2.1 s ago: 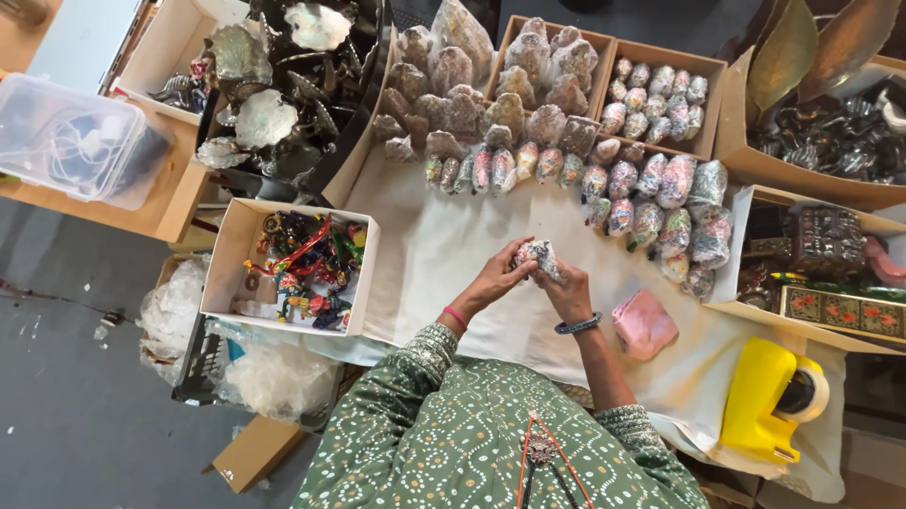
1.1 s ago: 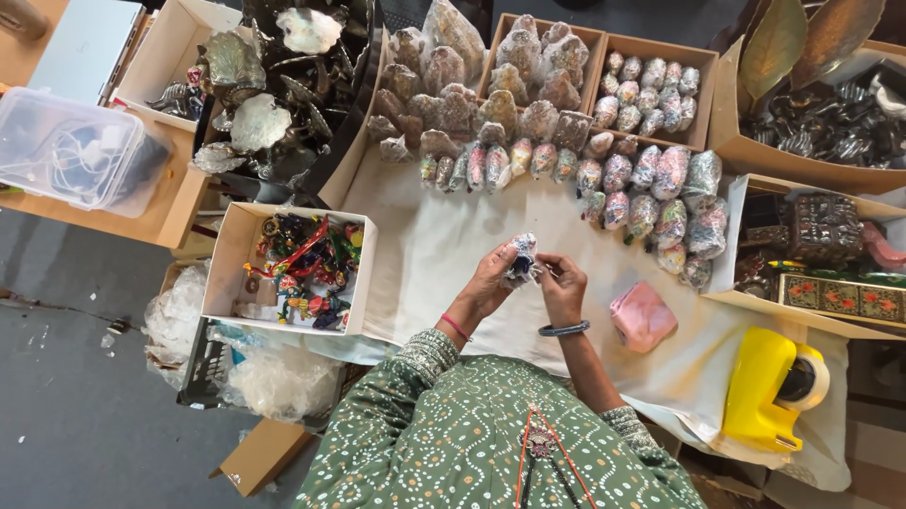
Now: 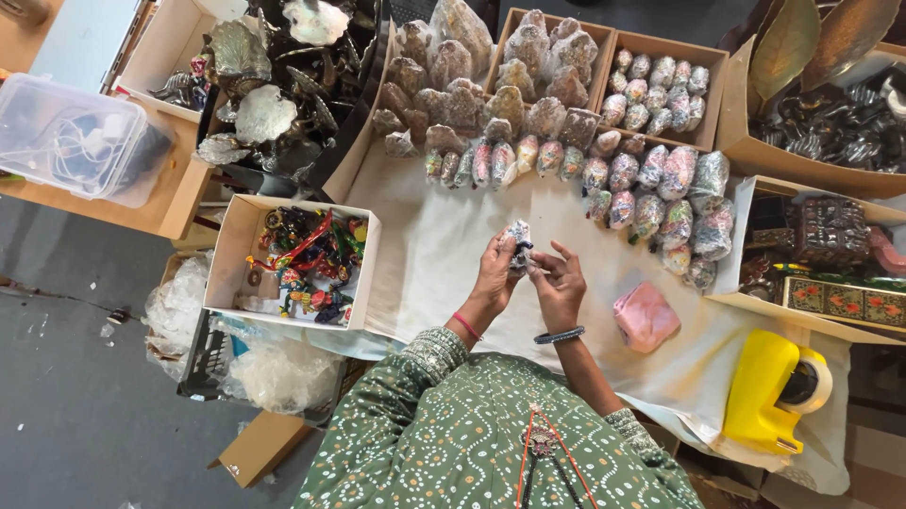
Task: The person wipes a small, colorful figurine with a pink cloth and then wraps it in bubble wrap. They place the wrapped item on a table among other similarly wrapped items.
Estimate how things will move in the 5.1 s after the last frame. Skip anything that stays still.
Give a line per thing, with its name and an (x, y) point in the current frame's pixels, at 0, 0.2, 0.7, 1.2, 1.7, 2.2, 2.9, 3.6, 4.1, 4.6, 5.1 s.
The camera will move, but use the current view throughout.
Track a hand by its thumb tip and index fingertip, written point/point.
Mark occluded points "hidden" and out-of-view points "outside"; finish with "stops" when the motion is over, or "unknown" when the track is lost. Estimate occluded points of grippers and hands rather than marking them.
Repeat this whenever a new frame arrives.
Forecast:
small figurine in bubble wrap: (518, 246) (523, 247) (516, 247) (528, 251) (521, 251) (520, 248) (521, 254) (525, 263) (524, 260) stops
left hand: (511, 238)/(514, 227) (514, 239)/(520, 229) (504, 236)/(516, 236) (524, 249)/(533, 243) (520, 246)/(531, 243) (514, 239)/(522, 241) (520, 248)/(522, 243) (526, 260)/(532, 252) (521, 256)/(529, 254) (528, 261)/(532, 246) (529, 269)/(523, 237)
right hand: (532, 266)/(553, 243) (535, 261)/(546, 247) (546, 268)/(550, 260) (533, 256)/(541, 246) (535, 263)/(532, 240) (511, 285)/(521, 264) (528, 276)/(536, 260) (540, 263)/(543, 254) (536, 276)/(538, 259) (541, 265)/(541, 259) (537, 267)/(537, 260)

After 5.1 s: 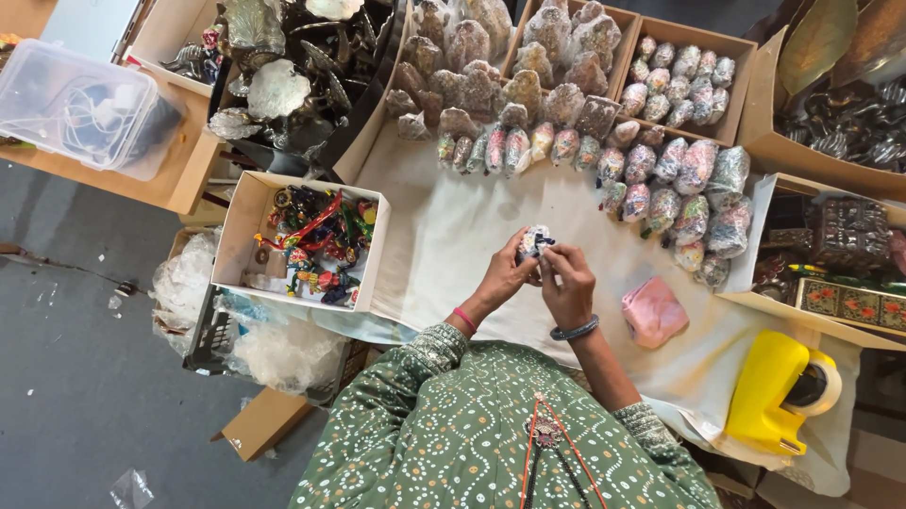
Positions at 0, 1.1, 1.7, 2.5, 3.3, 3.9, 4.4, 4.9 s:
small figurine in bubble wrap: (535, 246) (537, 247) (538, 246) (533, 261) (533, 264) (537, 262) (536, 266) (532, 274)
left hand: (536, 259)/(531, 226) (527, 246)/(539, 236) (529, 246)/(538, 237) (540, 267)/(533, 248) (537, 271)/(538, 254) (533, 264)/(538, 253) (538, 271)/(541, 255) (535, 277)/(543, 267)
right hand: (544, 258)/(545, 251) (549, 255)/(546, 235) (539, 262)/(540, 252) (541, 263)/(541, 254) (541, 267)/(544, 262) (550, 265)/(553, 251) (548, 265)/(547, 259) (546, 275)/(547, 274)

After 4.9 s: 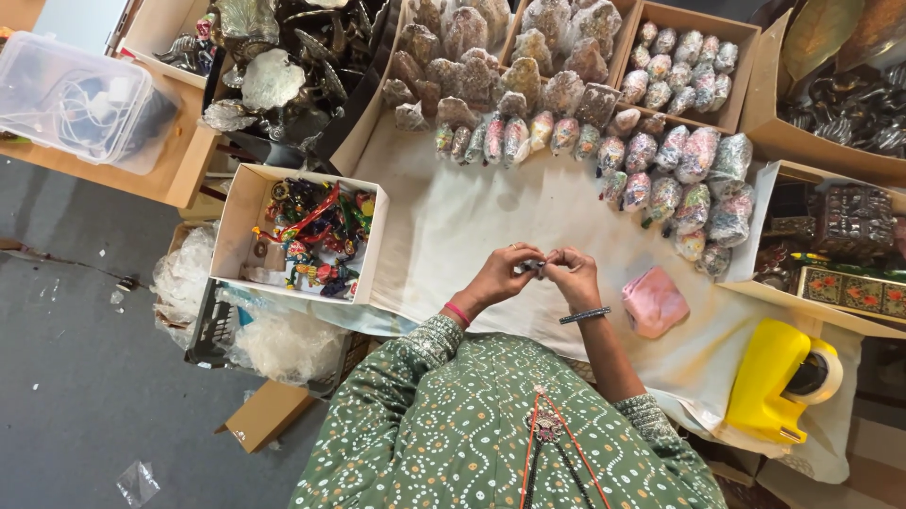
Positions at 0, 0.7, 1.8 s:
small figurine in bubble wrap: (531, 266) (524, 236) (523, 232)
left hand: (534, 269)/(542, 259) (521, 239)/(523, 229) (520, 238)/(520, 231)
right hand: (545, 266)/(546, 265) (564, 255)/(564, 249) (558, 268)/(562, 250)

